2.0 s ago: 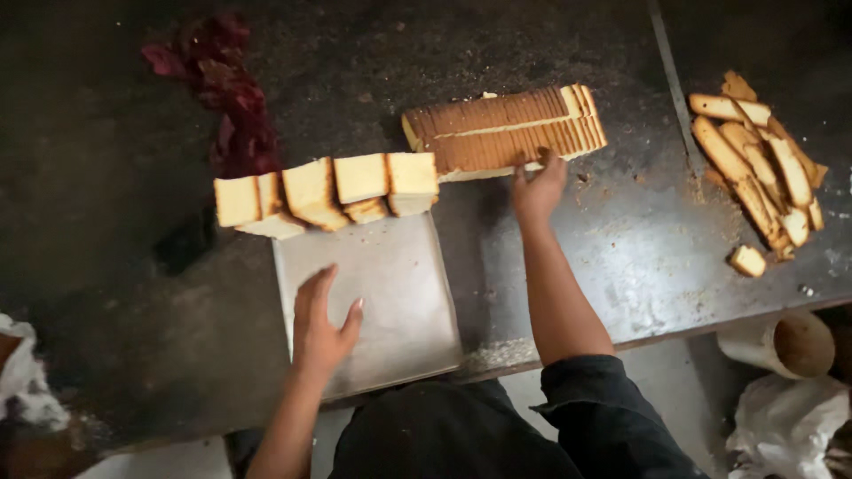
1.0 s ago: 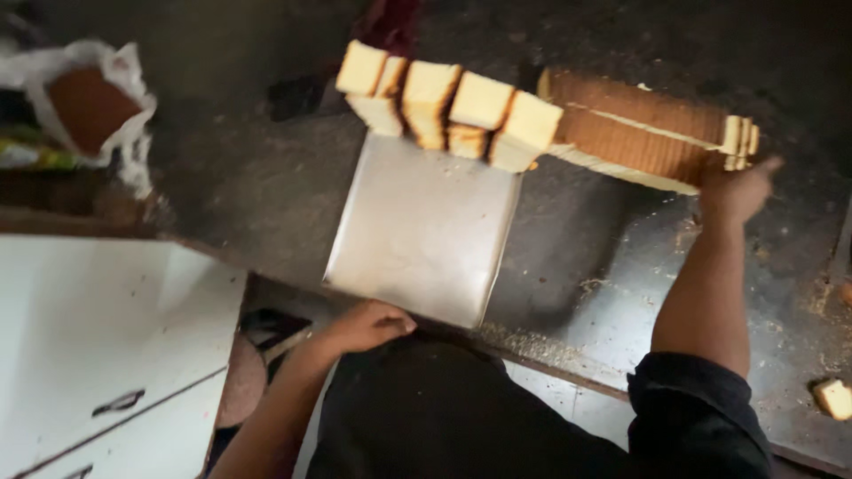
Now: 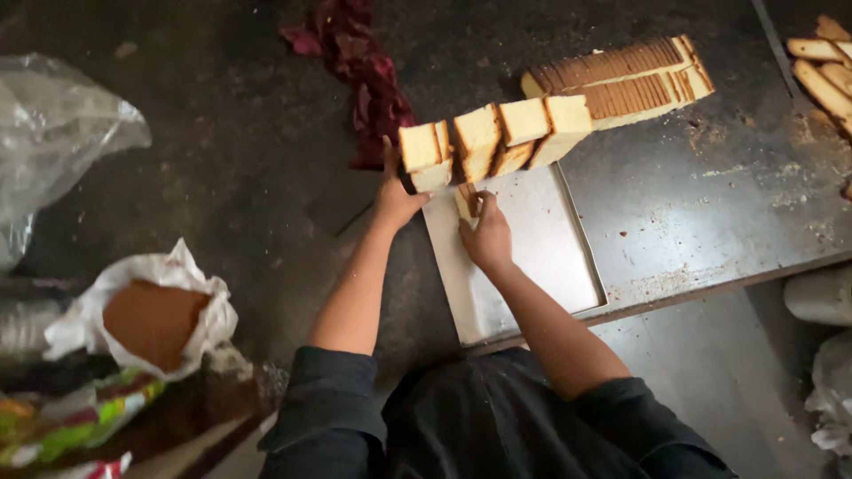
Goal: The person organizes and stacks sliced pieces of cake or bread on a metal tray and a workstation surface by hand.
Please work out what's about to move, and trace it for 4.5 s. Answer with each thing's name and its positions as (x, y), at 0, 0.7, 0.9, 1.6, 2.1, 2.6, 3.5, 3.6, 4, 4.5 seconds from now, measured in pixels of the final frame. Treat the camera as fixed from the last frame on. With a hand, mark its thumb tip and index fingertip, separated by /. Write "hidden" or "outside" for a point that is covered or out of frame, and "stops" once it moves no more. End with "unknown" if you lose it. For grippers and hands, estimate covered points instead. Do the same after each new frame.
small bunch of thin cake slices: (467, 202) (455, 180) (457, 181) (455, 172) hidden hidden hidden hidden hidden hidden
left hand: (431, 194)/(381, 137) (425, 179)/(426, 149) (429, 190)/(428, 159) (389, 154)/(384, 127) (416, 144)/(398, 122) (407, 141)/(396, 128) (403, 123)/(402, 108) (408, 122)/(403, 106) (426, 152)/(385, 113) (454, 199)/(407, 170)
right hand: (462, 222)/(478, 195) (449, 199)/(467, 178) (451, 198)/(471, 185) (436, 197)/(443, 176) (436, 202)/(444, 178) (461, 161)/(451, 107) (460, 163)/(457, 117) (460, 168)/(452, 113) (485, 152)/(486, 74) (686, 130)/(701, 121)

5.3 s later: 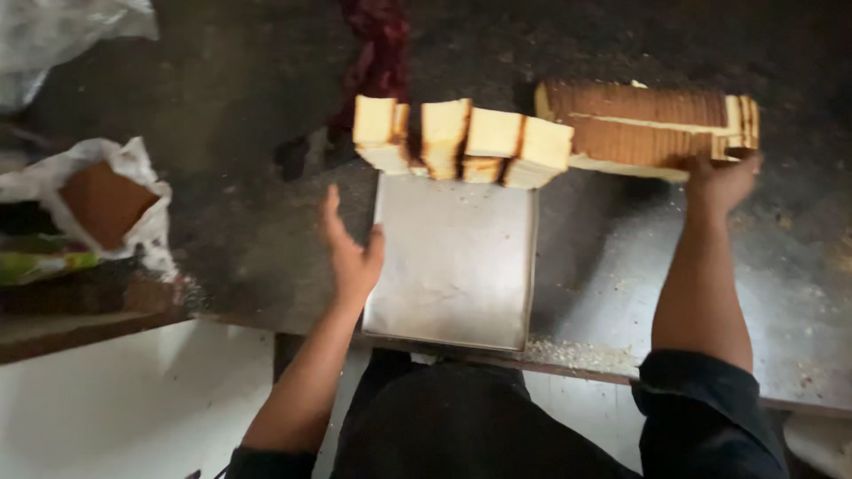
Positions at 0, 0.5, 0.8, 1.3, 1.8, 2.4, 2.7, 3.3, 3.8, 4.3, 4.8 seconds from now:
small bunch of thin cake slices: (729, 152) (471, 258) (427, 235) (393, 104) (417, 99) hidden hidden hidden hidden (411, 127) (411, 127)
left hand: (374, 228)/(330, 191) (385, 165)/(339, 77) (380, 154)/(371, 101) (368, 147)/(358, 91) (372, 146)/(355, 86) (378, 123)/(364, 81) (357, 110)/(365, 81) (393, 128)/(380, 89) (369, 109)/(387, 91) (347, 113)/(363, 98) (338, 158)/(350, 145)
right hand: (697, 150)/(736, 140) (485, 261)/(504, 247) (433, 239)/(455, 225) (391, 116)/(415, 90) (399, 108)/(404, 109) (403, 156)/(408, 92) (379, 156)/(380, 85) (441, 136)/(478, 68) (379, 150)/(384, 119) (428, 205)/(435, 186) (411, 284)/(424, 265)

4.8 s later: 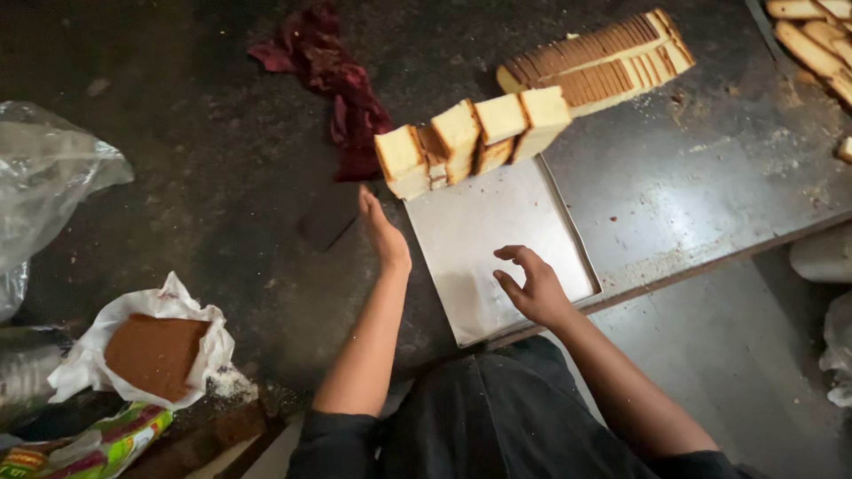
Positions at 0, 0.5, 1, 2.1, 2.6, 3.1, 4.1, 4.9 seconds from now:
tall stack of cake slices: (586, 88) (586, 88) (586, 88) (586, 88) (586, 88) (619, 88) (549, 178) (555, 145)
left hand: (369, 200)/(367, 187) (365, 149)/(389, 135) (383, 143)/(404, 135) (621, 148)/(583, 121) (577, 71)/(529, 63) (599, 91)/(559, 87) (507, 175)/(521, 169) (527, 135)/(525, 132)
right hand: (497, 274)/(499, 253) (522, 285)/(524, 264) (528, 283)/(530, 264) (645, 113)/(635, 98) (618, 118)/(622, 88) (647, 89)/(650, 73) (561, 175)/(565, 147) (564, 134)/(577, 119)

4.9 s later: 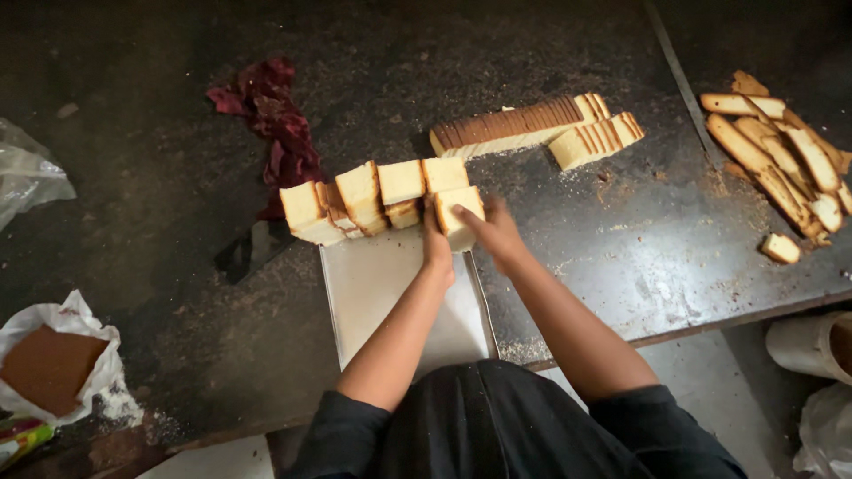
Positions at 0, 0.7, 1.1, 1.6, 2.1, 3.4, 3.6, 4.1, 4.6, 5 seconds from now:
tall stack of cake slices: (458, 214) (452, 216) (455, 219) (461, 216) (459, 216) (443, 231) (445, 227) (450, 229) (452, 225) (459, 219)
square cake slice: hidden (451, 207) (500, 199) (418, 296) (428, 268) (418, 219) (418, 219) hidden hidden hidden
short stack of cake slices: (596, 140) (596, 140) (596, 140) (596, 140) (596, 140) (592, 144) (583, 142) (564, 143) (592, 209) (418, 284)
left hand: (427, 203)/(438, 197) (433, 222)/(429, 208) (444, 226)/(434, 213) (454, 223)/(438, 235) (457, 227)/(433, 240) (445, 235)/(433, 234) (447, 233)/(433, 234) (448, 234)/(430, 238) (448, 233)/(433, 226) (455, 227)/(424, 233)
right hand: (457, 207)/(484, 192) (464, 228)/(461, 206) (517, 208)/(510, 200) (432, 313)/(431, 293) (426, 296)/(422, 281) (618, 125)/(631, 123) (600, 124)/(602, 125) (547, 158)/(599, 110) (591, 210)/(615, 182) (419, 282)/(413, 265)

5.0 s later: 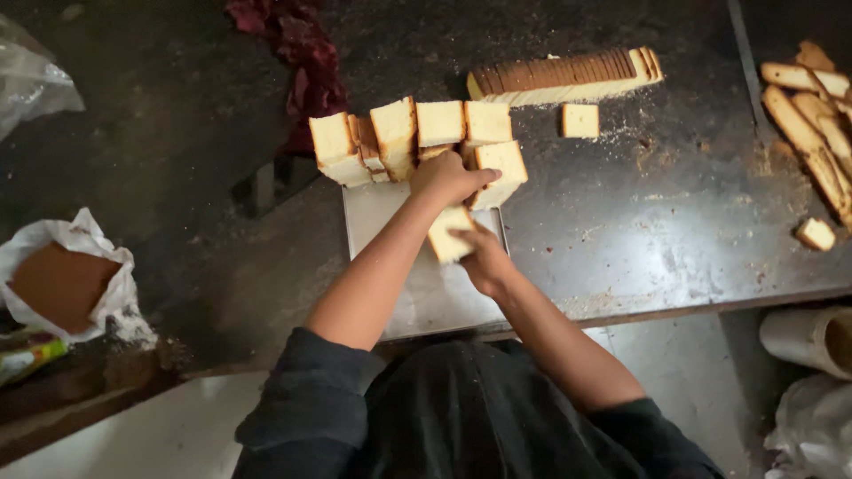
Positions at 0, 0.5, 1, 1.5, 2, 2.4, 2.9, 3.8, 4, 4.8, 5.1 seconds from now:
short stack of cake slices: (451, 234) (446, 210) (441, 188) (442, 183) (441, 183) (440, 181) (440, 184) (435, 190) (436, 193) (443, 180) (443, 180)
square cake slice: (579, 121) (579, 121) (579, 121) (579, 121) (579, 121) (578, 116) (483, 163) (437, 179) (436, 183) (445, 168) (445, 168)
left hand: (499, 176)/(463, 181) (505, 179)/(468, 170) (439, 225)/(414, 186) (438, 201)/(425, 182) (453, 201)/(434, 177) (454, 214)/(402, 182) (450, 205)/(421, 173) (437, 205)/(420, 171) (438, 206)/(420, 179) (454, 202)/(420, 168) (456, 185)/(414, 158)
right hand: (454, 231)/(446, 215) (451, 189)/(443, 185) (450, 178)/(479, 192) (515, 182)/(515, 185) (552, 165)/(555, 171) (574, 121)/(596, 114) (491, 163)/(502, 138) (446, 165)/(442, 162) (444, 165)/(444, 165) (743, 397)/outside (566, 98)/(571, 43)

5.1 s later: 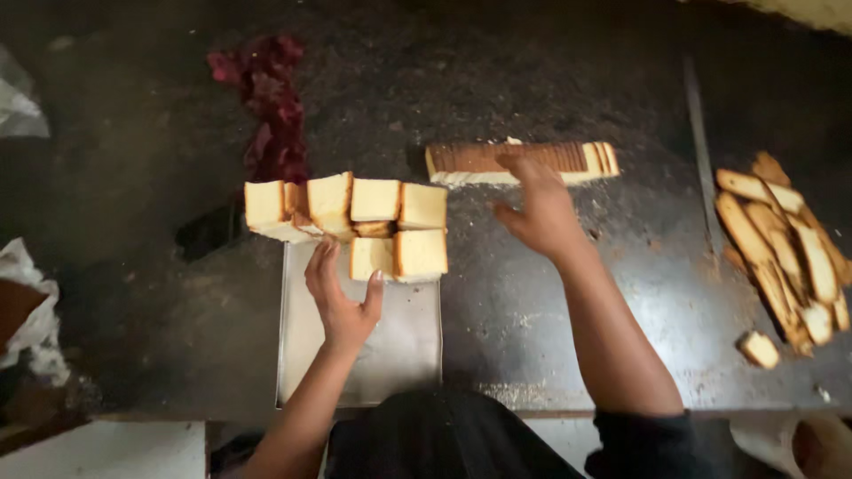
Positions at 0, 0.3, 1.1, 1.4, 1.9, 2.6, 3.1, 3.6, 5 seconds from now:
small stack of cake end slices: (441, 164) (446, 170) (377, 287) (373, 252) (371, 262) (379, 240) stops
square cake slice: hidden hidden (457, 162) (457, 162) (457, 162) (457, 162) (457, 162) (457, 162) (468, 145)
left hand: (377, 274)/(330, 247) (364, 257)/(320, 232) (391, 305)/(358, 252) (380, 248)/(357, 234) (379, 294)/(350, 250) (385, 272)/(351, 231) (387, 277)/(359, 239) (383, 279)/(353, 232) (495, 156)/(464, 143)
right hand: (493, 205)/(498, 156) (457, 176)/(425, 145) (396, 290)/(401, 261) (433, 303)/(459, 267) (419, 297)/(434, 260) (420, 270)/(425, 243) (382, 269)/(381, 224) (385, 274)/(396, 221) (526, 182)/(550, 154)

